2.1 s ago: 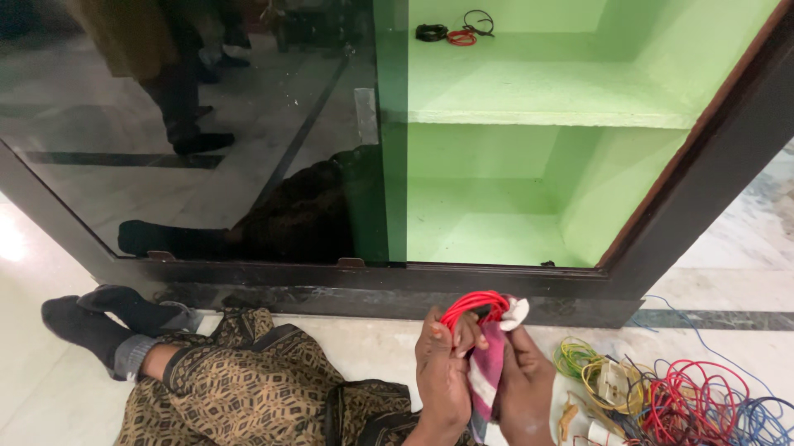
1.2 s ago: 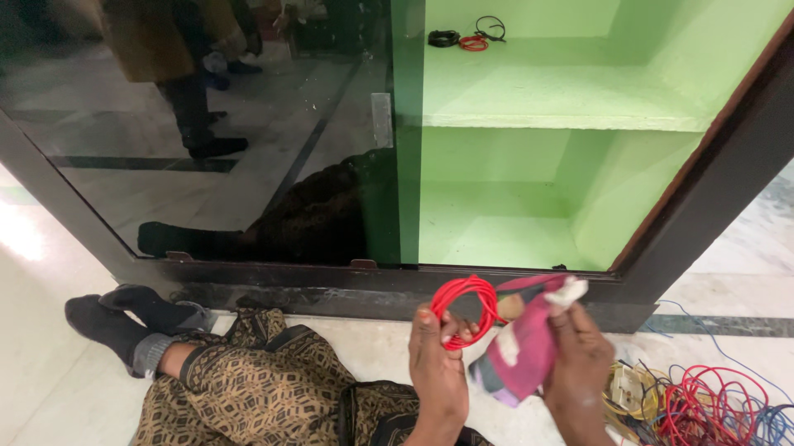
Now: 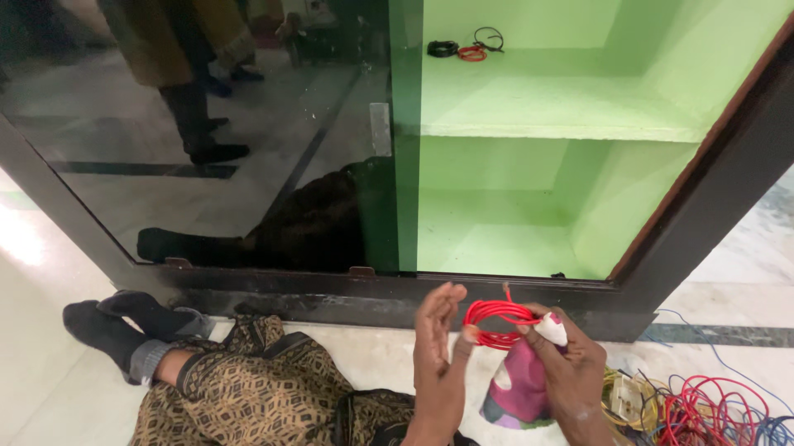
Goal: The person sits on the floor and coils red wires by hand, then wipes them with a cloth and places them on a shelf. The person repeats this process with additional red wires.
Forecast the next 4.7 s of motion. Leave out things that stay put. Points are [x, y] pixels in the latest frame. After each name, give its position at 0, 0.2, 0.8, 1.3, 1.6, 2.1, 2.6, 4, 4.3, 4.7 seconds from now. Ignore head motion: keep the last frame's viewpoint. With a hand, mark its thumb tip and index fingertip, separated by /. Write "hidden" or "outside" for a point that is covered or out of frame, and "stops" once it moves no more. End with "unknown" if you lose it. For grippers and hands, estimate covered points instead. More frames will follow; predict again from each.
large red wire coil: [499, 323] [500, 340] [505, 352] [499, 352] [500, 361] [490, 375] [441, 337] [437, 343] [439, 339] [463, 329]
pink multicolored cloth: [524, 377] [521, 392] [535, 403] [526, 394] [546, 379] [546, 412] [515, 413] [472, 388] [467, 413] [497, 390]
left hand: [466, 330]/[452, 292] [498, 348]/[490, 305] [507, 356]/[493, 322] [492, 346]/[484, 330] [487, 342]/[479, 330] [479, 344]/[484, 344] [421, 312]/[431, 315] [421, 334]/[424, 328] [413, 330]/[422, 323] [433, 324]/[406, 291]
right hand: [523, 328]/[525, 311] [516, 345]/[515, 323] [533, 371]/[522, 344] [522, 355]/[521, 321] [565, 328]/[572, 311] [527, 364]/[515, 345] [498, 378]/[486, 357] [473, 343]/[475, 313] [461, 364]/[471, 363] [493, 345]/[498, 329]

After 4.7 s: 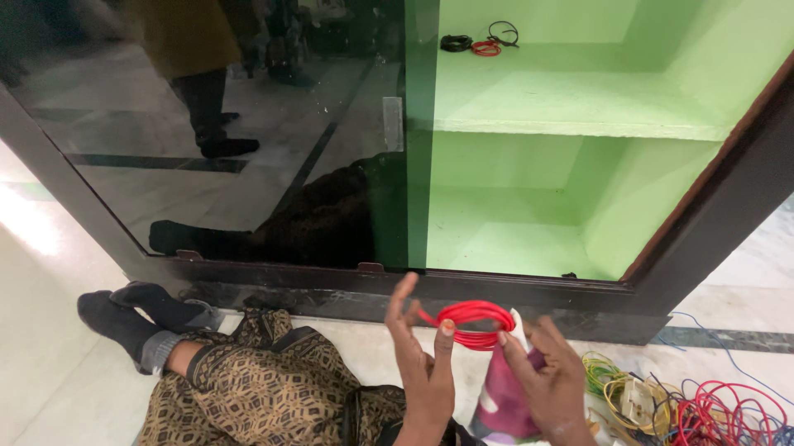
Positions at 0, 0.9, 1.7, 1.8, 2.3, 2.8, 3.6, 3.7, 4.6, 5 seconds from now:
large red wire coil: [474, 325] [488, 334] [492, 330] [487, 329] [463, 313] [491, 318] [505, 333] [503, 333] [513, 332] [508, 337]
pink multicolored cloth: [507, 387] [510, 384] [515, 373] [515, 376] [511, 381] [512, 383] [519, 377] [519, 377] [524, 388] [530, 388]
left hand: [445, 319]/[417, 285] [470, 334]/[478, 334] [490, 337]/[483, 343] [477, 333]/[479, 343] [425, 316]/[446, 326] [450, 324]/[479, 332] [488, 335]/[494, 332] [485, 334]/[491, 332] [496, 338]/[500, 310] [488, 348]/[511, 320]
right hand: [504, 342]/[509, 325] [513, 349]/[515, 309] [521, 340]/[515, 301] [516, 337]/[515, 298] [527, 329]/[512, 315] [519, 330]/[510, 320] [527, 342]/[518, 313] [529, 343]/[519, 313] [528, 345]/[532, 323] [529, 342]/[534, 319]

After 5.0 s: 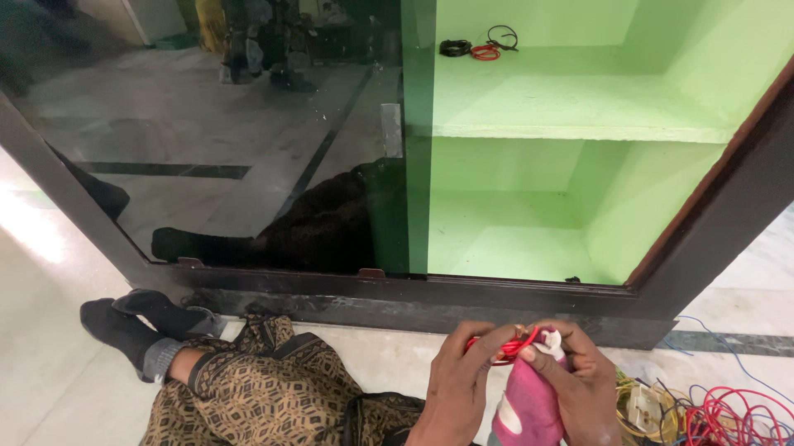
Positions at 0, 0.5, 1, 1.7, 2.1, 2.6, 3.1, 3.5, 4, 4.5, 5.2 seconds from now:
large red wire coil: [506, 347] [505, 352] [496, 351] [487, 358] [480, 361] [473, 351] [483, 344] [493, 340] [492, 342] [476, 362] [460, 345]
pink multicolored cloth: [528, 399] [513, 404] [510, 405] [564, 378] [516, 348] [501, 358] [510, 373] [527, 343] [514, 350] [502, 361] [531, 350]
left hand: [486, 358]/[508, 330] [486, 363]/[505, 337] [496, 351]/[496, 336] [481, 344]/[478, 329] [490, 350]/[495, 337] [478, 344]/[483, 331] [466, 339]/[471, 325] [470, 321]/[454, 291] [465, 339]/[482, 374] [450, 333]/[480, 366] [401, 335]/[438, 352]
right hand: [528, 351]/[533, 329] [515, 358]/[519, 325] [521, 372]/[515, 328] [608, 332]/[618, 311] [535, 323]/[525, 310] [509, 353]/[505, 325] [514, 372]/[526, 341] [536, 344]/[528, 322] [518, 349]/[514, 315] [507, 368]/[506, 341] [554, 348]/[546, 320]

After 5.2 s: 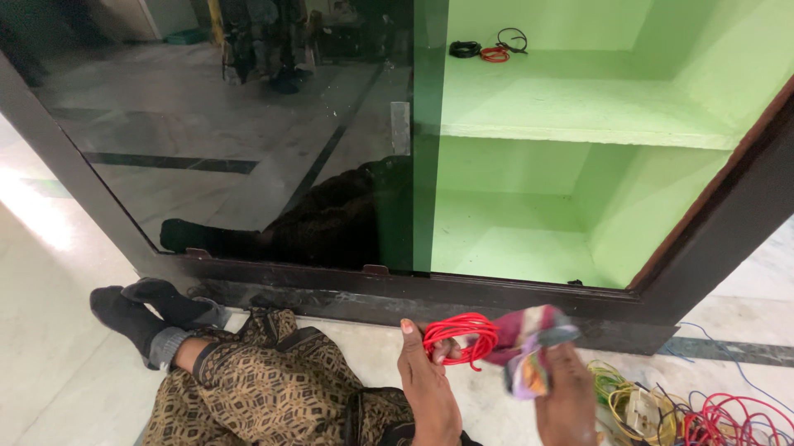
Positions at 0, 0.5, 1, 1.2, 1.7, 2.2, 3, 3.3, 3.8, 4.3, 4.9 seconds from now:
large red wire coil: [460, 339] [480, 348] [475, 345] [468, 340] [454, 332] [474, 335] [488, 340] [483, 340] [500, 352] [487, 332] [467, 321]
pink multicolored cloth: [531, 346] [513, 355] [504, 349] [551, 334] [603, 315] [504, 354] [514, 349] [505, 359] [518, 354] [533, 347] [491, 349]
left hand: [402, 328]/[439, 345] [454, 320]/[475, 352] [454, 324]/[479, 341] [429, 316]/[450, 350] [408, 316]/[433, 350] [437, 327]/[465, 354] [477, 342]/[485, 338] [455, 339]/[473, 337] [472, 338]/[498, 354] [488, 340]/[476, 333] [482, 354]/[473, 339]
right hand: [554, 344]/[546, 317] [522, 358]/[517, 330] [514, 352]/[506, 324] [577, 334]/[581, 307] [630, 326]/[624, 312] [505, 344]/[494, 335] [511, 352]/[519, 330] [501, 361]/[505, 331] [519, 352]/[523, 324] [555, 347]/[566, 319] [507, 345]/[507, 323]

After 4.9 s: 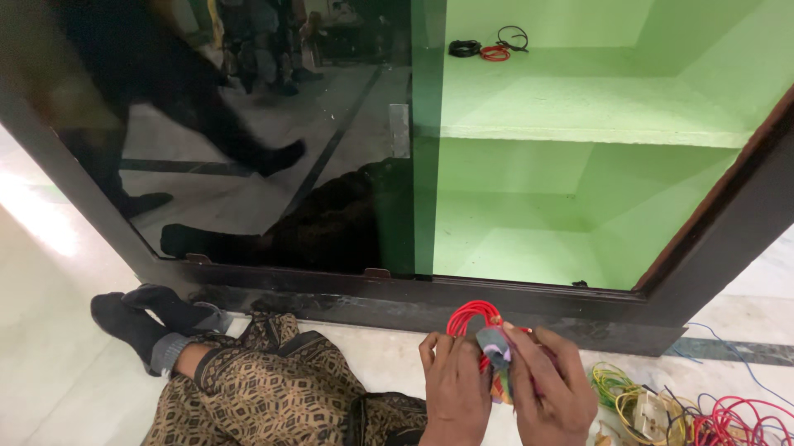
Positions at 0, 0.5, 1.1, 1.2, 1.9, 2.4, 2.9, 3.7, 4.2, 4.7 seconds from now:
large red wire coil: [474, 327] [476, 329] [480, 341] [483, 346] [484, 340] [494, 337] [506, 341] [509, 360] stops
pink multicolored cloth: [499, 357] [497, 353] [543, 344] [514, 336] [507, 332] [524, 341] [542, 334] [537, 344] stops
left hand: [490, 361]/[481, 345] [486, 365]/[478, 339] [478, 340]/[475, 340] [486, 345]/[483, 347] [487, 337]/[492, 350] [493, 346]/[494, 349] [509, 361]/[506, 352] [486, 346]/[493, 367] [487, 342]/[471, 326] [493, 344]/[487, 344]
right hand: [515, 352]/[516, 330] [515, 347]/[514, 328] [559, 339]/[562, 314] [529, 340]/[528, 313] [510, 339]/[514, 311] [514, 336]/[520, 318] [539, 335]/[548, 310] [544, 350]/[552, 328] [541, 347]/[552, 329] [546, 350]/[555, 329]

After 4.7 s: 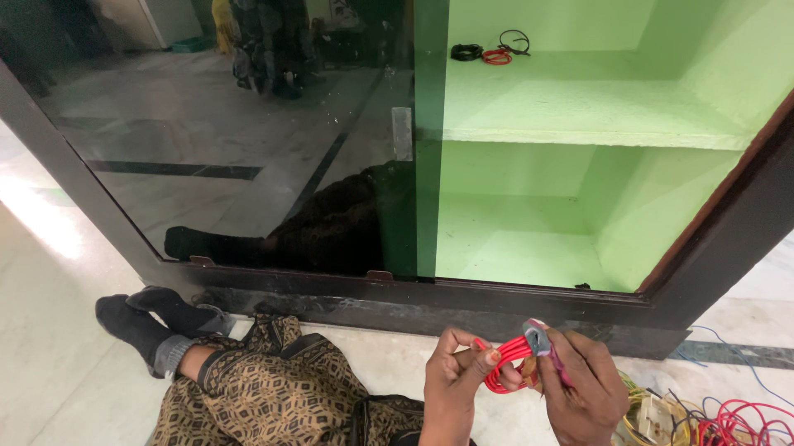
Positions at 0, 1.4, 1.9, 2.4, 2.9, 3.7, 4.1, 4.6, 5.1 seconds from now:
large red wire coil: [509, 363] [515, 343] [497, 342] [482, 326] [514, 284] [572, 105] [553, 95] [539, 82] [531, 68]
pink multicolored cloth: [540, 348] [545, 339] [527, 339] [532, 364] [573, 315] hidden hidden hidden hidden
left hand: [493, 346]/[486, 346] [492, 352]/[497, 354] [487, 349]/[500, 353] [445, 323]/[463, 329] [473, 268]/[495, 271] [556, 140]/[566, 107] [535, 118]/[539, 116] [544, 117]/[537, 92] [533, 98]/[531, 79]
right hand: [546, 351]/[554, 331] [538, 339]/[549, 311] [524, 346]/[529, 314] [527, 347]/[533, 347] [573, 321]/[539, 298] [598, 132]/[582, 116] [581, 114]/[571, 108] [590, 107]/[554, 91] [573, 85]/[546, 75]

